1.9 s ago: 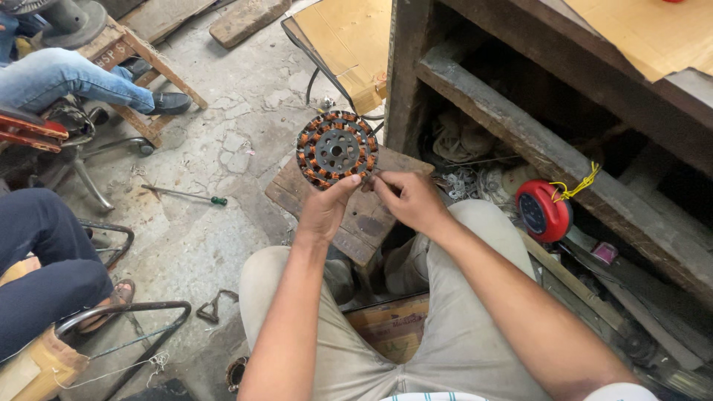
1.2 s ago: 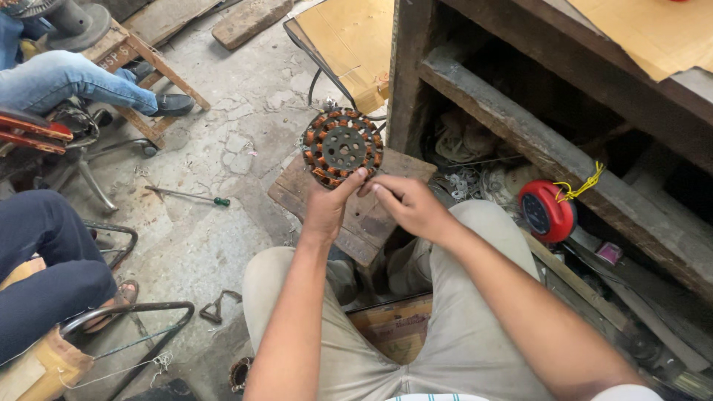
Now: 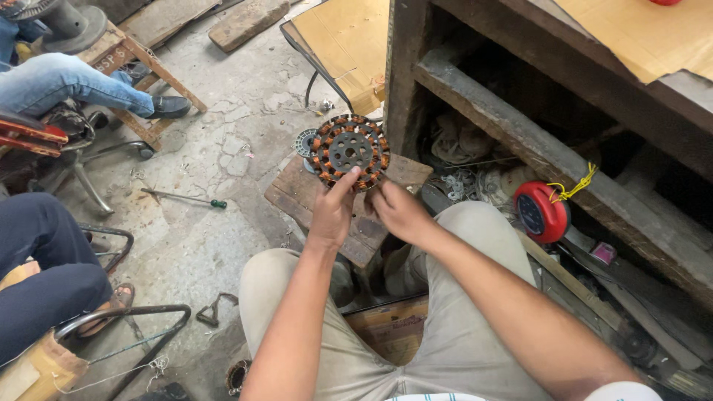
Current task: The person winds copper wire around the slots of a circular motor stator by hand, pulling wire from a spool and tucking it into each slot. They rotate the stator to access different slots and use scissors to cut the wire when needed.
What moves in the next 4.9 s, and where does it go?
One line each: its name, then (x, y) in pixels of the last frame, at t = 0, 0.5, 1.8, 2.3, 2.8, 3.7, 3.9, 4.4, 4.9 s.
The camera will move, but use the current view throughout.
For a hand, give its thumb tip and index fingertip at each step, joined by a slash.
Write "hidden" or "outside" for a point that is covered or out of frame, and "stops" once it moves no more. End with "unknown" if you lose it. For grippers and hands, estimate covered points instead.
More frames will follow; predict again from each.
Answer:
round motor stator with copper coils: (349, 153) (339, 149) (345, 154) (327, 150) (244, 148) (284, 186) (332, 195) (334, 196) (330, 203)
thin copper wire strand: (374, 189) (365, 188) (376, 176) (373, 177) (414, 191) (519, 243) (617, 249) (622, 271) (534, 265)
left hand: (353, 173)/(351, 157) (347, 170)/(339, 151) (350, 174)/(345, 154) (354, 179)/(336, 151) (280, 171)/(245, 145) (300, 191)/(292, 185) (342, 202)/(337, 197) (344, 217)/(311, 206) (407, 260)/(411, 244)
right hand: (371, 191)/(371, 200) (370, 195)/(361, 197) (380, 179)/(375, 183) (377, 189)/(377, 178) (433, 180)/(423, 186) (673, 267)/(652, 266) (690, 271)/(662, 276) (698, 288)/(677, 289) (661, 297)/(649, 296)

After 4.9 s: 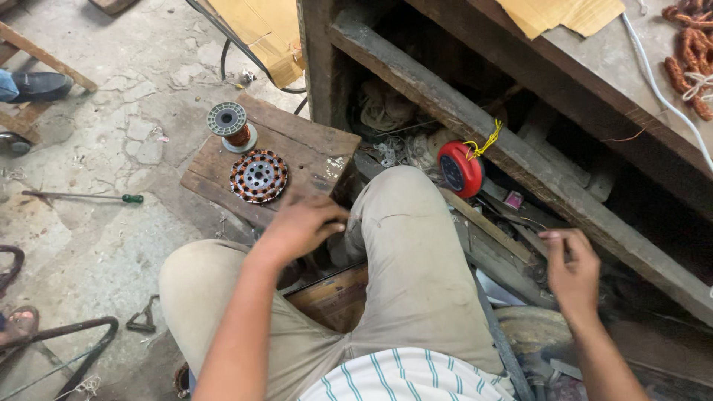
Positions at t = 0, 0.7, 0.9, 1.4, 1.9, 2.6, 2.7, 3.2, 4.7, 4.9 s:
thin copper wire strand: (451, 217) (357, 223) (365, 226) (399, 230) (427, 228) (343, 218) (345, 220) (382, 235) (323, 188) (319, 190)
left hand: (336, 228)/(338, 212) (337, 224)/(339, 222) (336, 223)/(336, 221) (327, 220)/(331, 216) (318, 211)/(322, 210) (325, 216)/(327, 213) (328, 220)/(326, 214) (333, 221)/(327, 218) (328, 212)/(331, 198) (316, 204)/(315, 194)
right hand: (551, 231)/(543, 232) (367, 233)/(368, 227) (386, 240)/(393, 239) (470, 250)/(482, 248) (528, 261)/(533, 251) (359, 229)/(363, 213) (360, 228)/(369, 223) (431, 254)/(443, 254) (324, 202)/(318, 170) (323, 198)/(325, 190)

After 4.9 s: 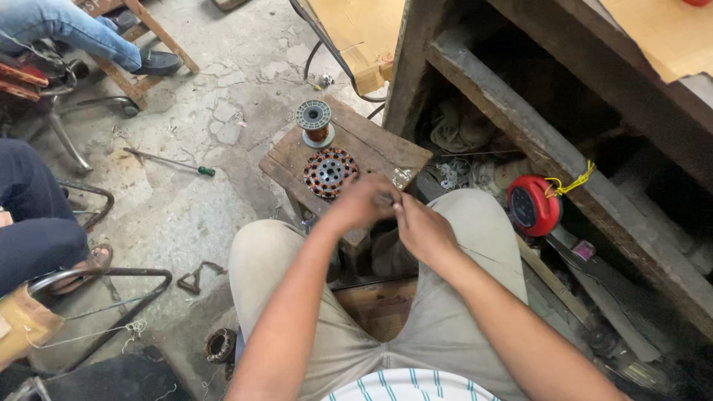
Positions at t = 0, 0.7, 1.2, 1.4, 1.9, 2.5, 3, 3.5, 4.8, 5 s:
round motor stator with copper coils: (331, 174) (339, 175) (340, 173) (342, 175) (350, 175) (361, 172) (363, 188) (381, 188) (326, 124) (319, 125)
thin copper wire strand: (396, 202) (470, 246) (474, 251) (474, 251) (477, 251) (480, 248) (479, 247) (398, 194) (408, 160) (407, 145)
left hand: (389, 215)/(389, 205) (336, 177)/(300, 171) (330, 174)/(309, 175) (330, 172)/(317, 178) (339, 176)/(314, 175) (367, 196)/(330, 152) (359, 188)/(341, 166) (364, 173)/(361, 169) (336, 156)/(339, 122) (336, 151)/(337, 123)
right hand: (400, 210)/(401, 203) (394, 233)/(395, 230) (388, 238)/(394, 228) (387, 231)/(389, 227) (384, 234)/(381, 232) (384, 233)/(381, 230) (388, 224)/(383, 221) (404, 195)/(393, 194) (459, 147)/(436, 152) (456, 142)/(438, 147)

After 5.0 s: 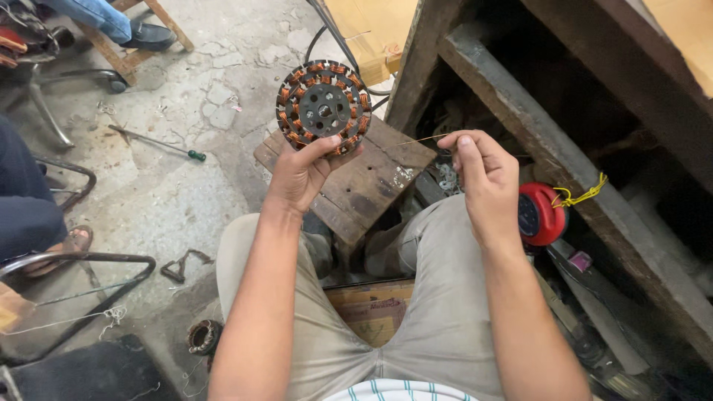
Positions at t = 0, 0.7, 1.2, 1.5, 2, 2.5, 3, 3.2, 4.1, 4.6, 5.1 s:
round motor stator with copper coils: (323, 109) (333, 115) (361, 129) (369, 127) (361, 123) (362, 120) (366, 118) (373, 124) stops
thin copper wire strand: (412, 140) (387, 162) (377, 183) (402, 164) (397, 164) (380, 169) (386, 169) (389, 178) (409, 158) (401, 159) (387, 179)
left hand: (335, 140)/(338, 110) (350, 146)/(347, 117) (368, 166)/(367, 136) (376, 173)/(375, 136) (375, 165)/(369, 127) (366, 150)/(367, 124) (375, 154)/(363, 121) (380, 158)/(364, 116) (380, 168)/(373, 127) (377, 161)/(374, 127) (381, 160)/(373, 128)
right hand: (465, 141)/(445, 145) (387, 188)/(378, 150) (382, 190)/(379, 188) (412, 160)/(404, 163) (400, 166)/(410, 178) (380, 171)/(383, 180) (387, 181)/(381, 180) (391, 182)/(383, 183) (411, 158)/(420, 181) (399, 163)/(388, 179) (386, 190)/(390, 189)

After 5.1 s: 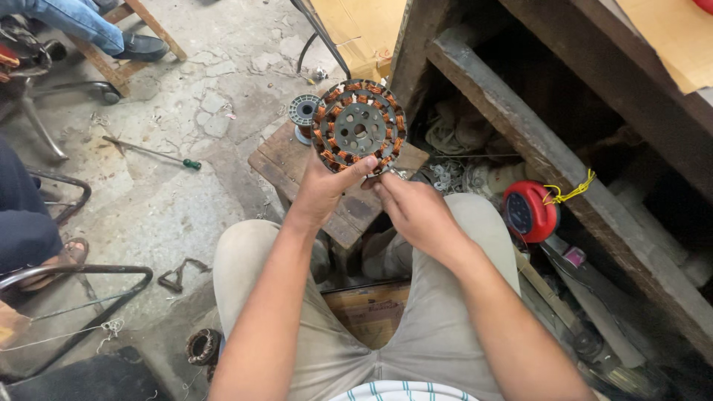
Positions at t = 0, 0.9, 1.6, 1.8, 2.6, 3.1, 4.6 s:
thin copper wire strand: (378, 182) (402, 149) (398, 155) (394, 158) (374, 180) (376, 179) (382, 181)
left hand: (371, 163)/(362, 132) (371, 167)/(358, 129) (364, 162)/(357, 129) (365, 164)/(359, 131) (374, 162)/(368, 129) (368, 162)/(354, 125) (380, 167)/(379, 146)
right hand: (378, 192)/(381, 191) (402, 156)/(400, 173) (400, 158)/(396, 176) (394, 160)/(390, 177) (370, 185)/(371, 190) (379, 186)/(374, 186) (370, 180)/(368, 184)

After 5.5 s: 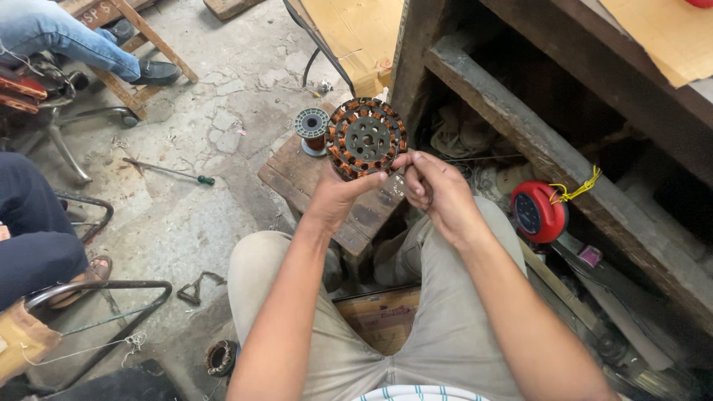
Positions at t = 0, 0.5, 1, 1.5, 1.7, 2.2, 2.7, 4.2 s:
round motor stator with copper coils: (367, 139) (348, 136) (367, 144) (376, 144) (370, 143) (357, 139) (349, 141) (339, 137)
thin copper wire strand: (408, 158) (378, 181) (388, 186) (376, 195) (380, 189) (408, 155) (400, 160) (386, 171)
left hand: (380, 176)/(374, 148) (359, 161)/(356, 143) (378, 168)/(376, 148) (383, 166)/(382, 166) (376, 165)/(375, 154) (367, 170)/(366, 145) (361, 169)/(360, 149) (353, 162)/(351, 145)
right hand: (417, 157)/(398, 169) (381, 186)/(377, 188) (385, 194)/(382, 192) (379, 202)/(377, 213) (385, 193)/(374, 204) (416, 156)/(392, 163) (402, 163)/(394, 169) (390, 184)/(392, 188)

